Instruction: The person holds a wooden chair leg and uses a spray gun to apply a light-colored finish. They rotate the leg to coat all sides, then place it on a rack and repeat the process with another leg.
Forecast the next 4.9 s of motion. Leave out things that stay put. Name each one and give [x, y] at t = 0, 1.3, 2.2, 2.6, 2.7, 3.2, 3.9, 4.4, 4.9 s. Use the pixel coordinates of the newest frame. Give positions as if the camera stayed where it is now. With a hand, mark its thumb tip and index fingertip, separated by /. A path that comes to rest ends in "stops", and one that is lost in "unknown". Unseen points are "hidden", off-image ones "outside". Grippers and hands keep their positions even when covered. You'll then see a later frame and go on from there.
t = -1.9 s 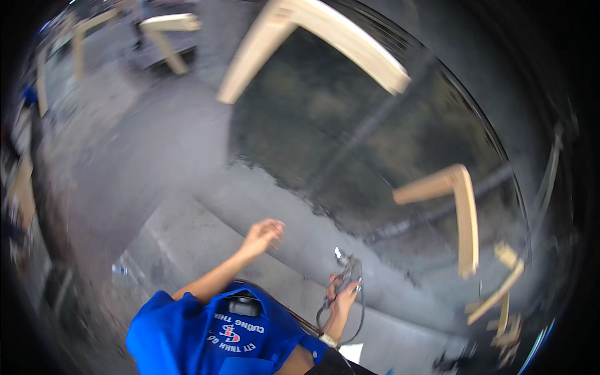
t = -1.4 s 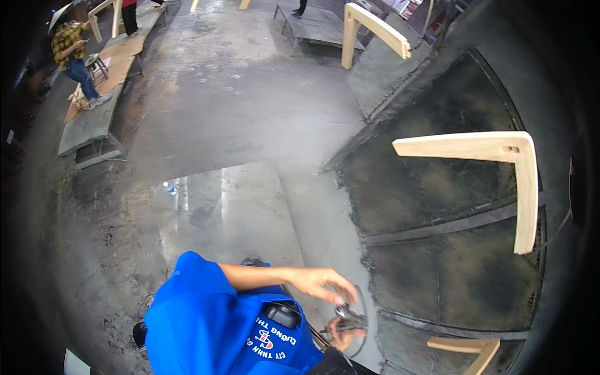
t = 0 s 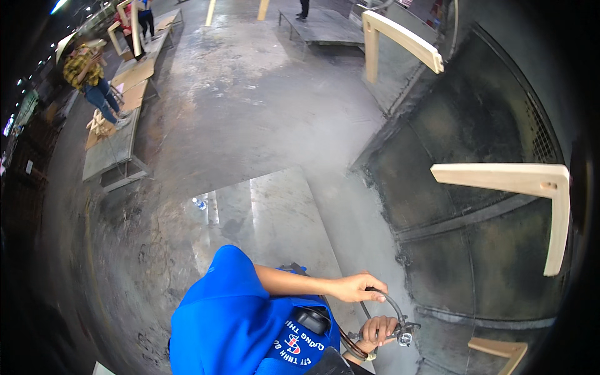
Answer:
metal spray gun with hose: [398, 333] [391, 327] [376, 292] [377, 306] [380, 309] [376, 325] [380, 312] [379, 306] [375, 304]
left hand: [384, 301]/[383, 299] [371, 296]/[372, 294] [368, 257]/[362, 260] [377, 273]/[370, 272] [380, 276]/[372, 276] [388, 294]/[379, 290] [385, 281]/[376, 279] [383, 274]/[374, 274] [383, 268]/[374, 268]
right hand: [399, 335]/[387, 333] [390, 325]/[378, 328] [391, 297]/[365, 294] [392, 313]/[367, 309] [393, 317]/[366, 316] [386, 331]/[366, 324] [389, 323]/[370, 311] [391, 317]/[368, 305] [384, 314]/[364, 299]

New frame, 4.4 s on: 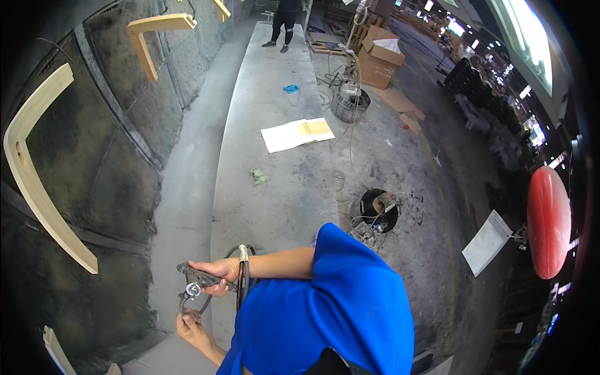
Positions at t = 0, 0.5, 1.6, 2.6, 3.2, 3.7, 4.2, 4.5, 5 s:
metal spray gun with hose: [196, 280] [200, 287] [215, 278] [232, 257] [232, 245] [281, 238] [309, 267] [309, 262] [296, 262]
left hand: [184, 315]/[191, 312] [183, 324]/[190, 320] [196, 298]/[195, 290] [263, 333]/[263, 330] [244, 328]/[245, 325] [248, 275]/[250, 280] [275, 279]/[273, 289] [275, 284]/[274, 287] [271, 288]/[272, 293]
right hand: [188, 260]/[207, 292] [194, 268]/[209, 301] [212, 266]/[220, 289] [232, 263]/[240, 265] [232, 251]/[244, 254] [278, 241]/[283, 239] [308, 271]/[310, 265] [306, 267]/[310, 261] [296, 265]/[297, 259]

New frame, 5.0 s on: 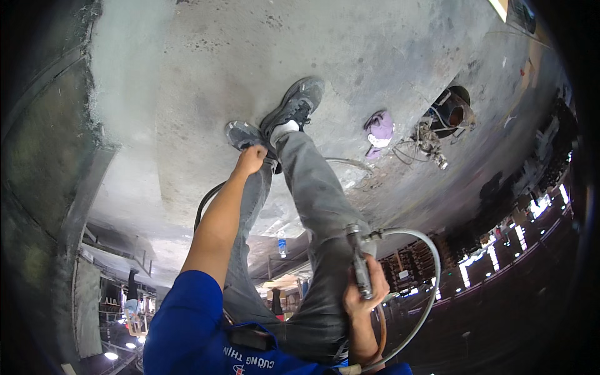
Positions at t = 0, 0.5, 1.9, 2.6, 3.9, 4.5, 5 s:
metal spray gun with hose: [359, 258] [388, 262] [325, 245] [356, 234] [391, 275] [476, 294] hidden
left hand: [265, 150]/[263, 154] [277, 141]/[275, 150] [290, 126]/[286, 129] [324, 61]/[320, 50] unknown
right hand: [354, 272]/[366, 255] [376, 275]/[390, 262] [321, 254]/[331, 244] [348, 248]/[360, 232] [384, 287]/[405, 259] [463, 322]/[470, 276] unknown

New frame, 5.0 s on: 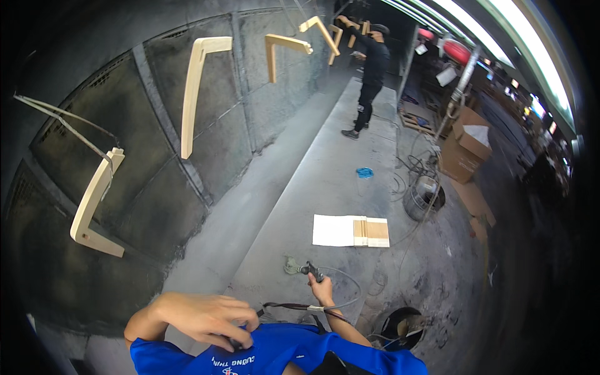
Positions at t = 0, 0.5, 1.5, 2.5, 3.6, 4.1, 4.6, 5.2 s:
metal spray gun with hose: [311, 271] [314, 134] [314, 47] [280, 7] [327, 126] [337, 113] [339, 89] [316, 61]
L-shaped wooden chair leg: [196, 66] [204, 61] [202, 73] [205, 57] [210, 50] [232, 44] [254, 40] [264, 36]
small black device: [234, 341] [258, 210] stops
left hand: [233, 355]/[253, 346] [210, 120]/[192, 107] [224, 83]/[218, 84] [211, 97]/[203, 81] outside unknown
right hand: [308, 274]/[311, 280] [324, 130]/[308, 133] [321, 45]/[311, 53] [276, 4]/[277, 14] [334, 121]/[321, 131] [347, 112]/[332, 118] [344, 91]/[336, 92] [319, 66]/[312, 61]

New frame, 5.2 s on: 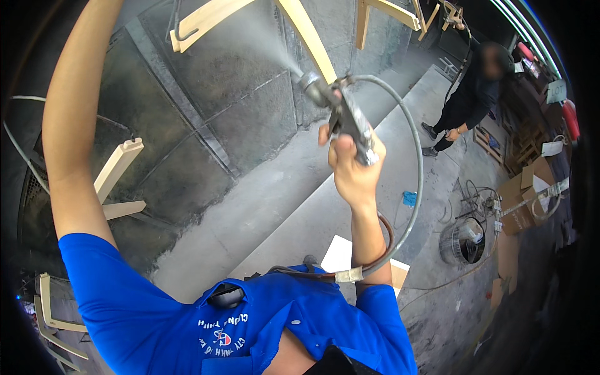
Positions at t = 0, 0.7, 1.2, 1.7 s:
metal spray gun with hose: [341, 111] [340, 148] [313, 153] [284, 131]
L-shaped wooden chair leg: [291, 9] [284, 23] stops
L-shaped wooden chair leg: [105, 183] [105, 183] [124, 160] [120, 172]
left hand: outside [187, 229]/[173, 227] [159, 190]/[157, 188] [163, 194]/[161, 192]
right hand: [337, 137]/[338, 102] [336, 146]/[333, 149] [314, 171]/[312, 156] [290, 141]/[282, 135]

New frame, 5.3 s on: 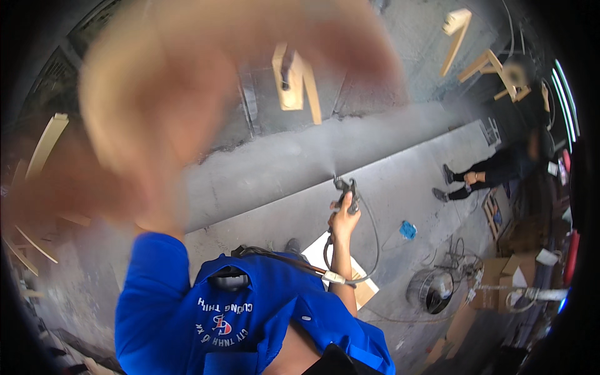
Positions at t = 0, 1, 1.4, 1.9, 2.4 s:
metal spray gun with hose: [347, 192] [313, 189] [314, 204] [299, 189] [229, 202]
L-shaped wooden chair leg: [42, 155] [42, 155] [42, 155] [42, 155] [33, 205]
left hand: [304, 343]/[353, 59] [97, 292]/[215, 267] [84, 186]/[171, 93] [103, 191]/[144, 135] [78, 193]/[70, 195]
right hand: [350, 194]/[340, 200] [319, 188]/[311, 197] [315, 187]/[309, 197] [302, 187]/[297, 196] [229, 216]/[234, 212]

